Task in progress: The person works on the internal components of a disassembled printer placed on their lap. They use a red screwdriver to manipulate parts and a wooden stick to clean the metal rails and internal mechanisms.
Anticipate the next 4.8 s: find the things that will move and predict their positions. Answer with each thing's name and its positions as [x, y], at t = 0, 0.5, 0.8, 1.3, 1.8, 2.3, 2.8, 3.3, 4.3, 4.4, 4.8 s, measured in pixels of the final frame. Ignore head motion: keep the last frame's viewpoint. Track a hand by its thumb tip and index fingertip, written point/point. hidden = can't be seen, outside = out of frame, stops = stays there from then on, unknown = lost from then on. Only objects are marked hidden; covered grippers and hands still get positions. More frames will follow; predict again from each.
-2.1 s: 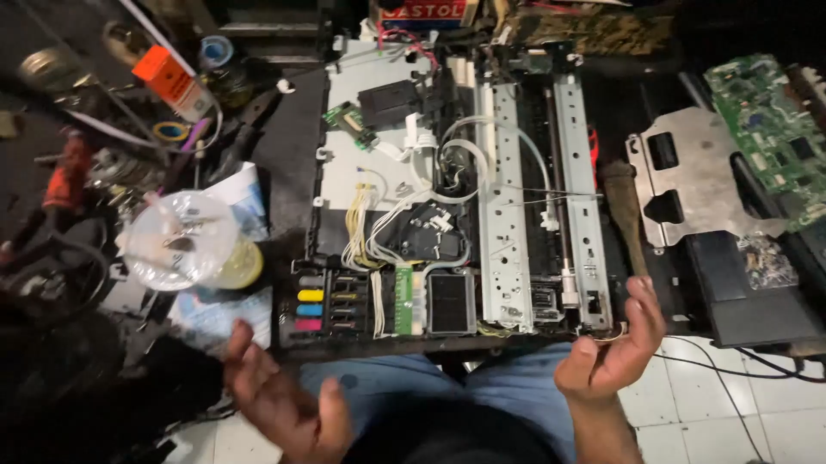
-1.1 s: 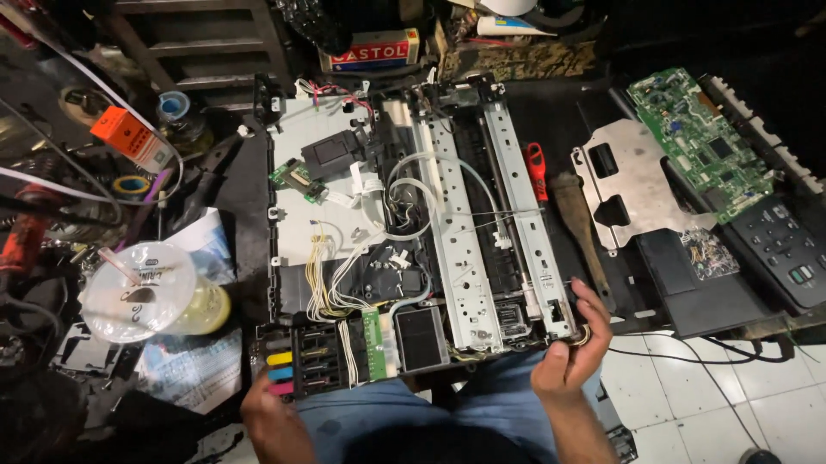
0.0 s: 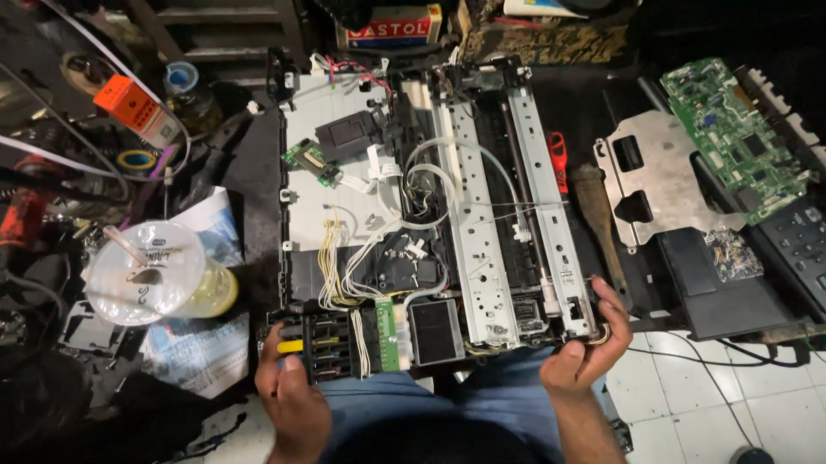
red-handled screwdriver: [559, 160] [559, 160] [559, 160] [559, 160] [633, 147] outside outside [784, 281] [764, 306] [765, 341] [733, 366]
left hand: [287, 363]/[281, 327] [316, 353]/[297, 331] [314, 353]/[290, 327] [317, 354]/[301, 323] [316, 359]/[308, 332] [313, 361]/[274, 335] [316, 362]/[284, 329] [317, 362]/[287, 328] [316, 360]/[291, 326] [317, 360]/[291, 325] [317, 362]/[285, 329]
right hand: [580, 338]/[602, 304] [579, 339]/[601, 302] [643, 277]/[639, 257] [610, 241]/[591, 208] [642, 240]/[637, 211] outside outside/[817, 242] outside/[799, 234] [822, 311]/[795, 264] outside/[794, 323] [809, 371]/[754, 368]

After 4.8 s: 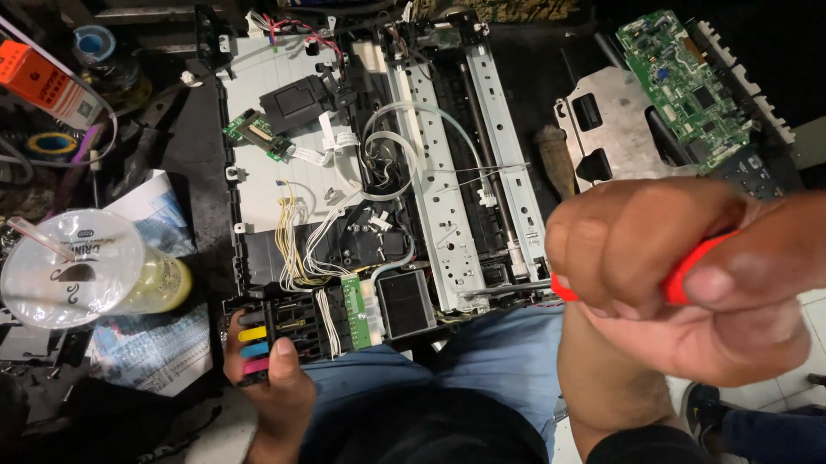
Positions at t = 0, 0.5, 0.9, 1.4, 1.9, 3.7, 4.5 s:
red-handled screwdriver: [684, 273] [717, 289] [745, 307] [753, 298] [718, 267] [819, 225] [558, 208]
left hand: [282, 345]/[244, 315] [283, 348]/[238, 323] [283, 346]/[238, 321] [283, 346]/[238, 323] [284, 346]/[240, 322] [279, 347]/[235, 322] [283, 338]/[270, 316]
right hand: [758, 293]/[705, 297] outside/[811, 305] outside/[762, 303] outside/[795, 291] [807, 277]/[775, 219] [786, 243]/[800, 216] [578, 211]/[586, 197]

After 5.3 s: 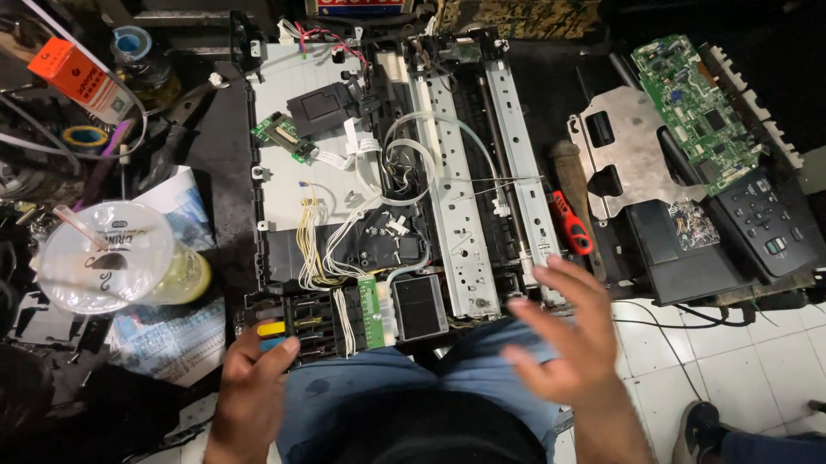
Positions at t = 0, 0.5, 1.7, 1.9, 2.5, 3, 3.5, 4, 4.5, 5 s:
left hand: [291, 341]/[290, 335] [293, 335]/[287, 336] [302, 334]/[261, 285] [302, 338]/[254, 289] [306, 339]/[262, 284] [311, 338]/[264, 283] [347, 348]/[310, 320] [387, 362]/[380, 278] [379, 349]/[380, 273] [376, 349]/[387, 279]
right hand: [499, 346]/[517, 303] [435, 372]/[432, 299] [404, 276]/[408, 277] [410, 274]/[412, 276] [406, 273]/[411, 276] [405, 271]/[413, 271] [440, 271]/[432, 260] [417, 267]/[424, 271] [410, 268]/[424, 273] [410, 271]/[420, 279]

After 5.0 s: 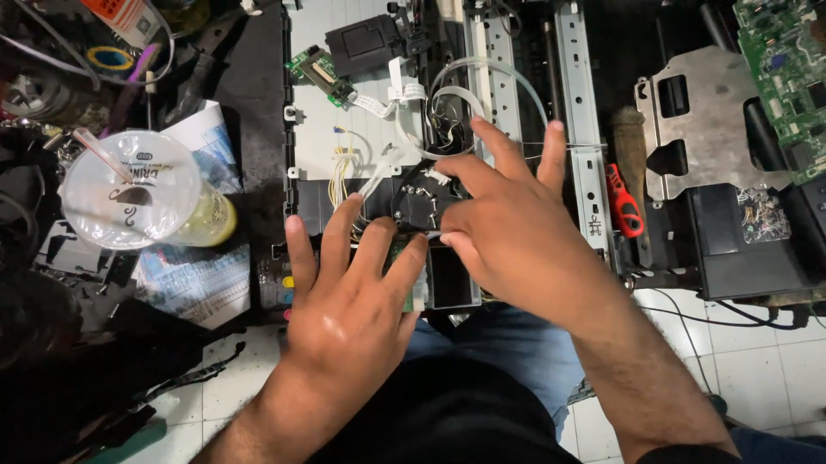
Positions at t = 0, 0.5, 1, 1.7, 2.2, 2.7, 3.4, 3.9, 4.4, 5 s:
left hand: [398, 315]/[418, 244] [403, 319]/[412, 241] [400, 317]/[413, 241] [396, 318]/[419, 247] [400, 321]/[420, 245] [400, 325]/[419, 242] [419, 378]/[428, 352] [336, 375]/[346, 340] [342, 381]/[341, 344] [331, 370]/[343, 340]
right hand: [443, 237]/[453, 247] [451, 241]/[446, 231] [441, 231]/[447, 247] [442, 233]/[446, 239] [499, 256]/[478, 241] [471, 292]/[455, 242] [559, 356]/[555, 280] [683, 313]/[644, 285] [664, 291]/[625, 263] [458, 344]/[445, 233]

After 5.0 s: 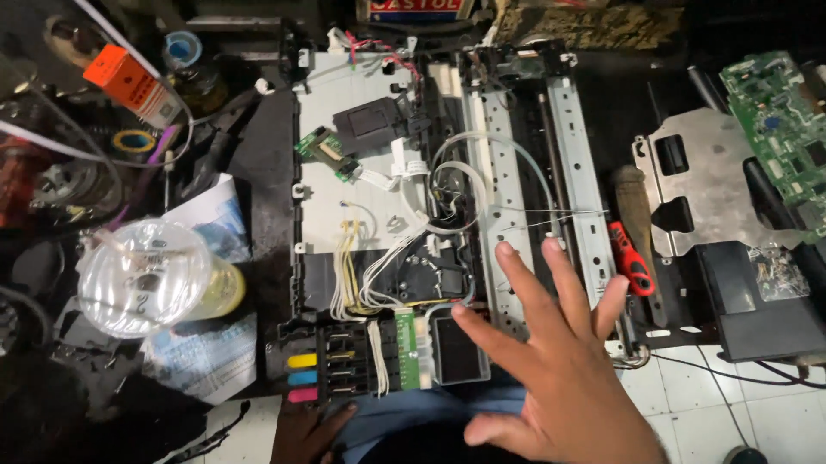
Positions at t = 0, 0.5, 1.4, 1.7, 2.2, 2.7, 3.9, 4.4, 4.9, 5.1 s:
left hand: [339, 436]/[351, 402] [334, 443]/[353, 409] [335, 441]/[354, 405] [339, 447]/[352, 424] [334, 451]/[350, 418] [331, 449]/[352, 406] stops
right hand: [469, 434]/[453, 311] [443, 408]/[432, 304] [428, 385]/[442, 321] [425, 385]/[435, 312] [442, 350]/[444, 317] [454, 319]/[452, 331] [441, 321]/[441, 324] [449, 310]/[442, 319] [459, 311]/[448, 323] [452, 310]/[451, 321]

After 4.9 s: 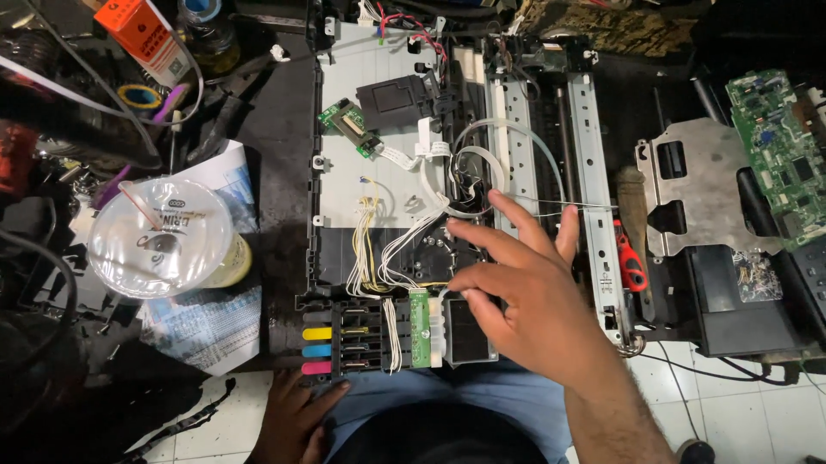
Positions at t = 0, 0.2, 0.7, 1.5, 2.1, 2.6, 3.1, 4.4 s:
right hand: [470, 290]/[459, 301] [463, 289]/[463, 299] [462, 290]/[461, 297] [455, 291]/[463, 302] [455, 290]/[468, 305] [456, 291]/[465, 301] [458, 292]/[466, 305] [458, 294]/[476, 306]

